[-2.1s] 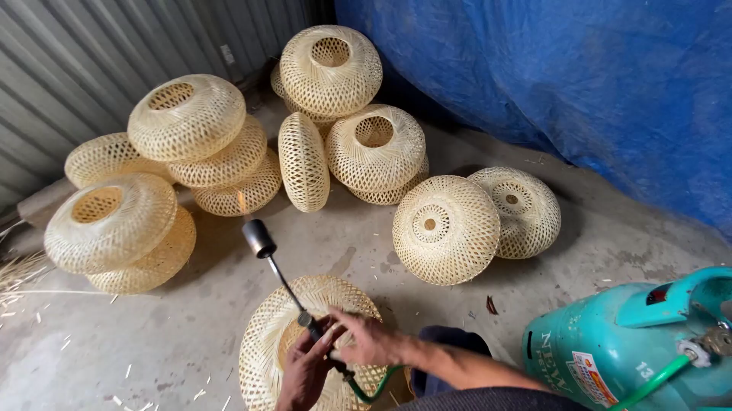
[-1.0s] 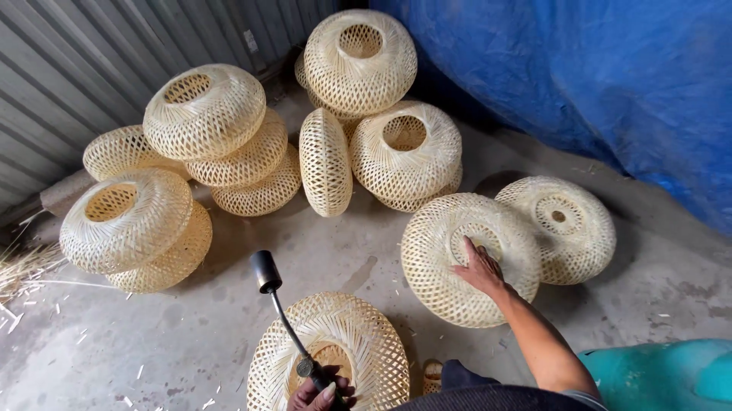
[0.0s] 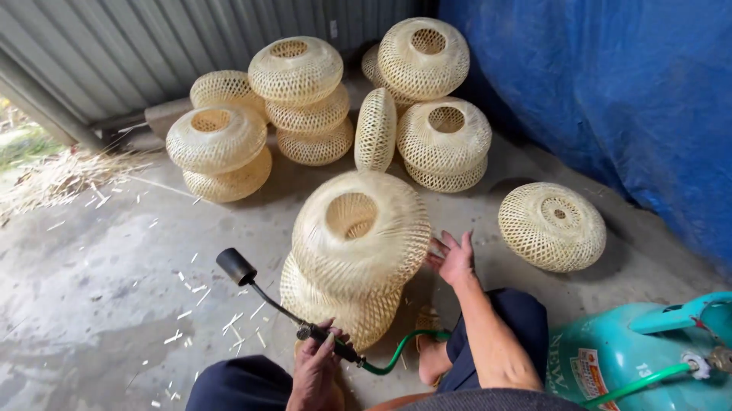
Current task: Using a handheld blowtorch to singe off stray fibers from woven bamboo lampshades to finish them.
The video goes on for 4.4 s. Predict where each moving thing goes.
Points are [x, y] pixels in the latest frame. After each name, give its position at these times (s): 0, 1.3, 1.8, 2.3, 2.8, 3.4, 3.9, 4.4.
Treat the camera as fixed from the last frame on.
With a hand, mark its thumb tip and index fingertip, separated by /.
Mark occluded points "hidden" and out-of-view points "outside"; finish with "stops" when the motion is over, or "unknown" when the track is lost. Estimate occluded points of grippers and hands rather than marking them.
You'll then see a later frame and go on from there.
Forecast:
gas blowtorch with green hose: [295, 321] hidden hidden [317, 329] [302, 325] [333, 323] [432, 244] [450, 242]
woven bamboo lampshade: [361, 236] [375, 204] [385, 208] [417, 222] [352, 261] [340, 298] [340, 298] [338, 283]
right hand: [469, 227]/[437, 229] [382, 202]/[392, 189] [372, 192]/[379, 181] [394, 218]/[409, 198] [357, 308]/[337, 267] [381, 341]/[361, 328] [438, 289]/[436, 280] [457, 285]/[461, 288]

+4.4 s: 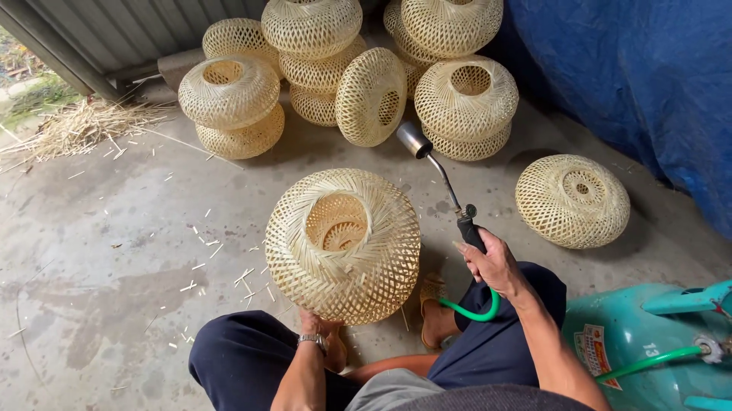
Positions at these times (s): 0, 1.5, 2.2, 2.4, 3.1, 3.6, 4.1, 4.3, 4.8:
gas blowtorch with green hose: [455, 200] [472, 196] [470, 195] [464, 191] [424, 184] [407, 166] [353, 150] [339, 148] [328, 137]
woven bamboo lampshade: [342, 244] [344, 253] [344, 253] [344, 253] [344, 253] [317, 257] [322, 255] [323, 255] [326, 246]
left hand: [332, 304]/[319, 287] [140, 310]/[162, 268] [127, 311]/[151, 268] [133, 310]/[156, 269] [254, 295]/[270, 284] [304, 292]/[277, 296] [316, 294]/[292, 287] stops
right hand: [460, 245]/[464, 249] [515, 212]/[511, 208] [502, 208]/[522, 217] [494, 200]/[519, 212] [443, 192]/[481, 199] [423, 167]/[457, 177] [369, 147]/[401, 148] [350, 144]/[380, 142] [337, 133]/[366, 134]

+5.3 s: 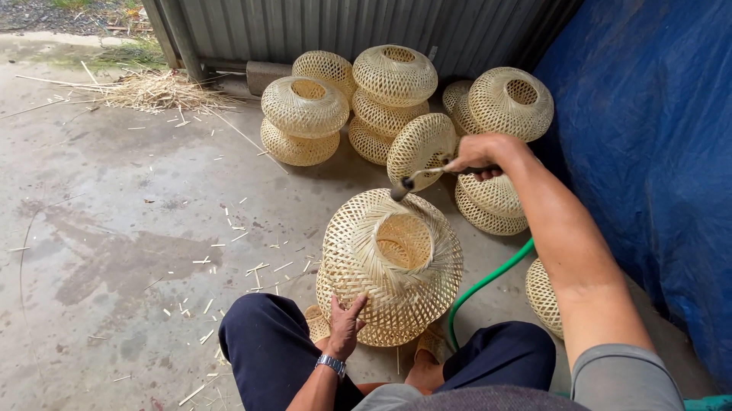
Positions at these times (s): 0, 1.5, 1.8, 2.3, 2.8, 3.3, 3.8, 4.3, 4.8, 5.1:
gas blowtorch with green hose: [435, 170] [387, 190] [381, 218] [408, 265] [478, 309] [484, 298] [547, 301] [558, 272] [558, 256] [551, 283]
woven bamboo lampshade: [392, 256] [394, 257] [394, 258] [421, 263] stops
left hand: [362, 297]/[345, 288] [361, 292]/[346, 287] [359, 287]/[348, 284] [311, 289]/[311, 282] [260, 284]/[277, 273] [240, 266]/[278, 242] [186, 278]/[213, 240] [180, 291]/[201, 253] [186, 296]/[207, 259] [186, 294]/[209, 260]
right hand: [445, 168]/[472, 177] [401, 193]/[433, 198] [394, 230]/[426, 221] [429, 284]/[452, 274] [505, 334]/[526, 324] [520, 323]/[542, 322] [577, 324]/[584, 330] [583, 292]/[597, 318] [583, 275]/[588, 296] [582, 295]/[590, 317]

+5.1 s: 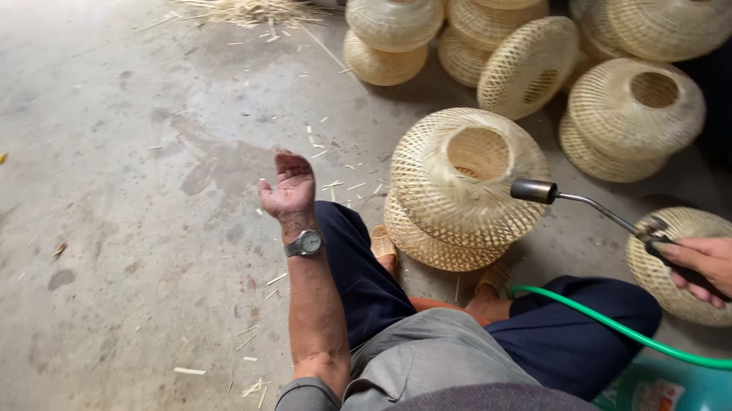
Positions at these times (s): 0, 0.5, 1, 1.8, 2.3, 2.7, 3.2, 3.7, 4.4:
gas blowtorch with green hose: [623, 223] [641, 222] [617, 215] [629, 216] [644, 202] [646, 188] [638, 166] [625, 170] [586, 147]
woven bamboo lampshade: [469, 177] [469, 177] [463, 188] [462, 159] [459, 145] [459, 154] [464, 160] [458, 161] [475, 179]
left hand: [258, 183]/[275, 156] [380, 146]/[395, 136] [470, 233]/[466, 176] [429, 221]/[440, 182] [412, 186]/[427, 179] [405, 194]/[423, 182] [418, 201]/[456, 195] [424, 204]/[457, 198] [453, 219]/[479, 216]
right hand: [659, 240]/[662, 264] [656, 236]/[671, 267] [637, 233]/[636, 255] [655, 241]/[656, 268] [666, 231]/[663, 257] [670, 219]/[672, 247] [670, 202]/[674, 218] [664, 205]/[677, 218] [623, 188]/[659, 193]

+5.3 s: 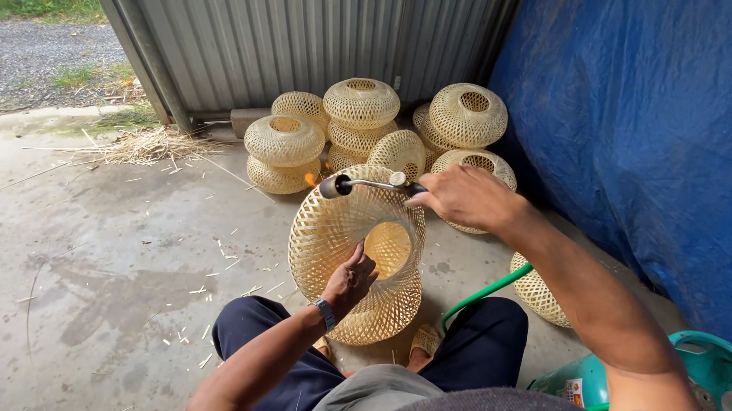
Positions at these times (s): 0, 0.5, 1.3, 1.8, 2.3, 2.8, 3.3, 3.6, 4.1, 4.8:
gas blowtorch with green hose: [385, 186] [388, 157] [497, 206] [453, 222] [462, 257] [465, 253] [406, 262] [404, 261] [400, 258] [394, 243]
woven bamboo lampshade: [357, 240] [357, 238] [343, 216] [353, 230] [360, 261] [364, 259] [353, 260] [350, 261] [341, 246] [343, 237]
left hand: [364, 283]/[372, 270] [359, 284]/[361, 272] [335, 269]/[348, 237] [371, 289]/[364, 245] [399, 282]/[376, 257] [367, 310]/[358, 252] [395, 318]/[383, 264] [395, 315]/[384, 267] [382, 299]/[378, 289] [379, 297]/[374, 289]
right hand: [410, 199]/[438, 197] [411, 162]/[451, 172] [524, 222]/[540, 238] [474, 251]/[487, 250] [479, 277]/[493, 280] [482, 277]/[496, 283] [424, 289]/[431, 277] [424, 296]/[429, 272] [432, 270]/[429, 274] [420, 261]/[417, 242]

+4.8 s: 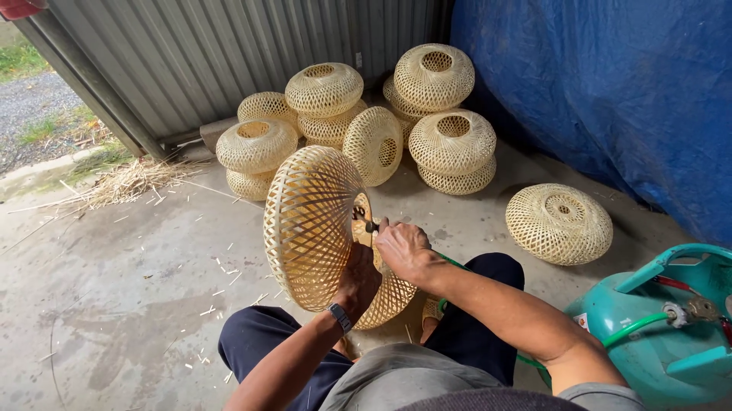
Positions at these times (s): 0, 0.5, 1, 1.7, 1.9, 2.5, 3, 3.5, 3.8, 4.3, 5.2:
gas blowtorch with green hose: [368, 224] [374, 225] [383, 236] [387, 236] [385, 239] [385, 250] [391, 259] [392, 229] [394, 235] [388, 236] [379, 236]
woven bamboo lampshade: [318, 228] [320, 241] [346, 240] [351, 215] [364, 204] [375, 207] [370, 204] [363, 204] [354, 202] [345, 205] [316, 239]
left hand: [366, 279]/[360, 273] [377, 272]/[366, 245] [371, 282]/[356, 237] [331, 276]/[336, 261] [331, 272]/[336, 256] [330, 270]/[332, 259] [332, 270]/[335, 261] [332, 265]/[336, 253] [330, 265]/[331, 251] [335, 268]/[331, 257] [353, 263]/[348, 259]
right hand: [397, 236]/[391, 218] [407, 246]/[399, 225] [409, 257]/[407, 240] [414, 259]/[404, 257] [413, 263]/[408, 265] [414, 269]/[416, 258] [408, 268]/[425, 258] [420, 237]/[422, 234] [419, 232]/[421, 231] [399, 226]/[404, 227] [412, 251]/[403, 233]

